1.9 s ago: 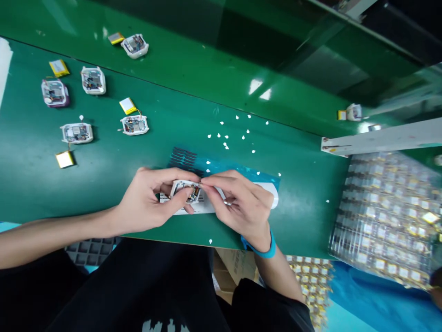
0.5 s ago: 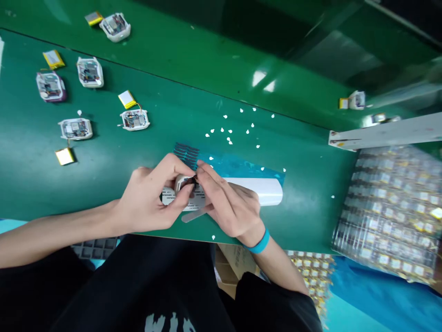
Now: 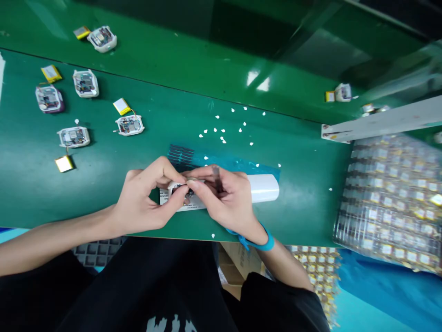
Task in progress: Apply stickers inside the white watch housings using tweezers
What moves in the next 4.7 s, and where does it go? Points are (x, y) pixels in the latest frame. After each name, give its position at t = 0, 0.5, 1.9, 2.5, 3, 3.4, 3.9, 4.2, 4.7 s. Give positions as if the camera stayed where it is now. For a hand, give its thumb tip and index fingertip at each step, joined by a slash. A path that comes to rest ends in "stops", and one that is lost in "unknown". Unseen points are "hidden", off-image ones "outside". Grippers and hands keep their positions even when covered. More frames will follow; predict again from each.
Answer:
white watch housing with battery: (182, 191) hidden (202, 186) (198, 192) (191, 189) (195, 189) (198, 189) (197, 175) (205, 184)
metal tweezers: (216, 177) hidden (240, 182) (246, 188) (238, 188) (239, 189) (237, 193) (266, 188) (233, 176)
left hand: (186, 186)/(182, 188) (190, 192)/(197, 195) (188, 192)/(193, 197) (194, 201)/(212, 182) (196, 203)/(212, 180) (194, 201)/(211, 180) (187, 190)/(210, 183) (184, 169)/(196, 165) (187, 181)/(195, 179)

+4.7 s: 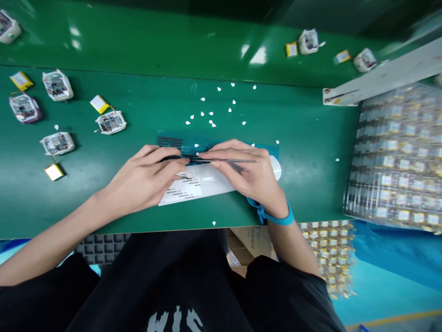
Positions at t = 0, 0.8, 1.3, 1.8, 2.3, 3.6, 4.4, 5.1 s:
white watch housing with battery: (181, 172) (161, 150) (144, 132) (142, 141) (143, 143) (95, 41) stops
white watch housing with battery: (309, 41) (309, 41) (309, 41) (309, 41) (309, 41) (309, 41) (212, 109) (134, 158)
metal tweezers: (222, 160) (227, 165) (191, 188) (184, 191) (181, 195) (233, 185) (293, 142) (217, 181)
left hand: (177, 173)/(186, 170) (173, 170)/(187, 173) (144, 129)/(142, 138) (152, 142)/(138, 150) (156, 145)/(144, 154) (265, 39)/(270, 23) (216, 109)/(208, 91) (166, 152)/(148, 148)
right hand: (210, 163)/(198, 158) (218, 155)/(201, 147) (188, 179)/(169, 178) (178, 186)/(163, 181) (178, 192)/(162, 186) (221, 177)/(213, 169) (263, 130)/(264, 113) (204, 169)/(186, 161)

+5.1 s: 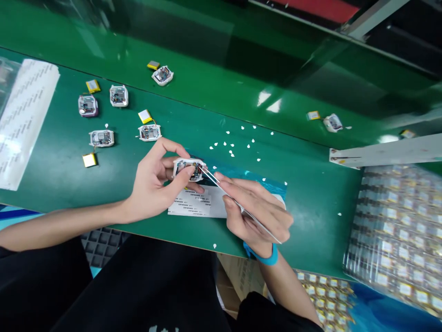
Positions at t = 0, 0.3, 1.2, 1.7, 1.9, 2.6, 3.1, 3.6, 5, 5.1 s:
white watch housing with battery: (189, 170) (188, 171) (193, 184) (197, 187) (196, 184) (197, 185) (200, 188) hidden (208, 193) (208, 194)
metal tweezers: (239, 204) (232, 205) (225, 209) (219, 216) (237, 191) (206, 219) (237, 185) (282, 198) (259, 200) (254, 198)
left hand: (203, 169)/(186, 161) (204, 170)/(186, 162) (206, 181)/(206, 181) (205, 184)/(206, 184) (206, 183)/(205, 181) (202, 187)/(200, 184) (202, 191)/(201, 189) (204, 207)/(204, 211) (205, 205)/(221, 189) (205, 206)/(223, 188)
right hand: (226, 191)/(221, 181) (219, 193)/(218, 181) (209, 186)/(205, 184) (221, 182)/(212, 163) (237, 173)/(222, 152) (211, 196)/(201, 178) (200, 186)/(201, 187) (290, 180)/(247, 192) (250, 189)/(233, 192) (242, 187)/(227, 191)

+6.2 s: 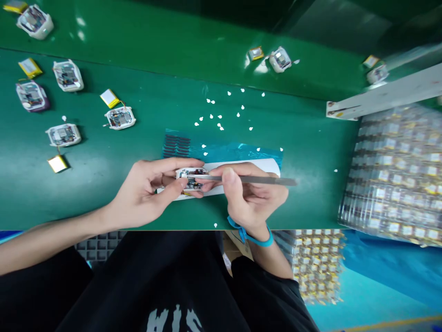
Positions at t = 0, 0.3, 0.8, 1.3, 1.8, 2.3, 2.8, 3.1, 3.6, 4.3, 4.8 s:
white watch housing with battery: (191, 179) (187, 161) (191, 169) (194, 171) (167, 135) (159, 135) (156, 141) (159, 139) (162, 137) (125, 24) (125, 24)
white watch housing with battery: (280, 60) (280, 60) (280, 60) (280, 60) (280, 60) (280, 60) (280, 60) (280, 60) (280, 60) (280, 60) (229, 79)
metal tweezers: (243, 180) (276, 176) (232, 166) (231, 170) (291, 176) (219, 200) (206, 199) (205, 199) (222, 193) (214, 198) (288, 155)
left hand: (191, 183)/(209, 170) (184, 164)/(196, 158) (185, 165)/(191, 168) (185, 167)/(191, 170) (176, 142)/(184, 139) (172, 141)/(164, 144) (174, 147)/(158, 152) (175, 146)/(164, 145) (181, 150)/(173, 125) (227, 55)/(233, 41) (222, 86)/(219, 78)
right hand: (221, 170)/(206, 173) (239, 168)/(226, 164) (212, 166)/(206, 163) (211, 169)/(202, 165) (250, 156)/(253, 130) (199, 188)/(192, 182) (189, 186)/(181, 182) (187, 185)/(179, 182) (200, 182)/(187, 174) (196, 186)/(192, 178) (267, 150)/(240, 151)

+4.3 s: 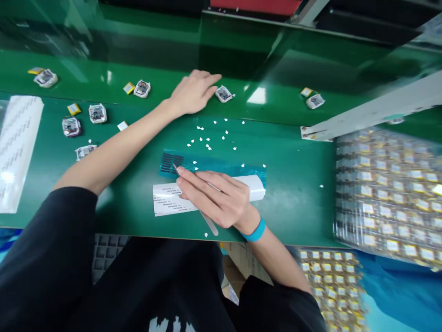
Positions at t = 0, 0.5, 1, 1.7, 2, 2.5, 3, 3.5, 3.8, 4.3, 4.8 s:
white watch housing with battery: (224, 94) (198, 117) (173, 177) (168, 180) (169, 183) (169, 181) (169, 183) (176, 190) (182, 193) stops
metal tweezers: (196, 200) (244, 166) (201, 194) (199, 188) (195, 197) (193, 197) (192, 197) (215, 174) (243, 188) (221, 189) (222, 188)
left hand: (214, 97)/(218, 88) (203, 120)/(202, 115) (175, 177)/(186, 166) (173, 178)/(182, 176) (176, 181)/(181, 181) (173, 181)/(173, 173) (173, 182)/(167, 186) (181, 189)/(183, 188) (180, 191)/(187, 194) (182, 188)/(187, 191) (182, 188)/(188, 190)
right hand: (182, 191)/(179, 183) (230, 163)/(212, 163) (187, 179)/(183, 175) (187, 177)/(180, 177) (194, 178)/(179, 173) (194, 181)/(180, 172) (186, 184)/(173, 177) (198, 167)/(191, 182) (260, 167)/(220, 186) (210, 183)/(205, 191) (213, 182)/(207, 190)

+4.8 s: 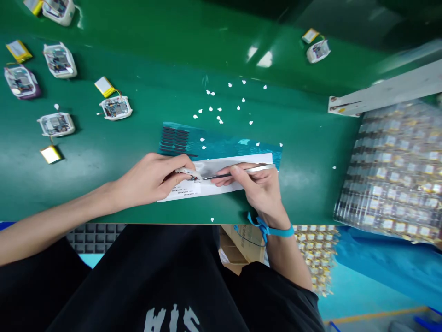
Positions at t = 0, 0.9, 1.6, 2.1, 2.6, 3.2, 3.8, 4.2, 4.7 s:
white watch housing with battery: (188, 174) (189, 180) (189, 181) (189, 178) (178, 151) (188, 165) (156, 119) (167, 135) (157, 133)
metal tweezers: (238, 172) (232, 169) (230, 169) (231, 168) (246, 163) (230, 168) (247, 159) (216, 181) (197, 186)
left hand: (188, 172)/(193, 174) (180, 172)/(205, 168) (181, 172)/(205, 169) (182, 175)/(205, 171) (178, 149)/(185, 149) (183, 165)/(190, 165) (160, 127)/(167, 131) (168, 132)/(169, 139) (165, 134)/(151, 143)
right hand: (228, 166)/(217, 173) (218, 162)/(205, 171) (216, 162)/(203, 170) (212, 164)/(200, 171) (224, 159)/(211, 158) (211, 166)/(199, 162) (227, 147)/(227, 123) (203, 174)/(192, 163) (185, 180)/(177, 169)

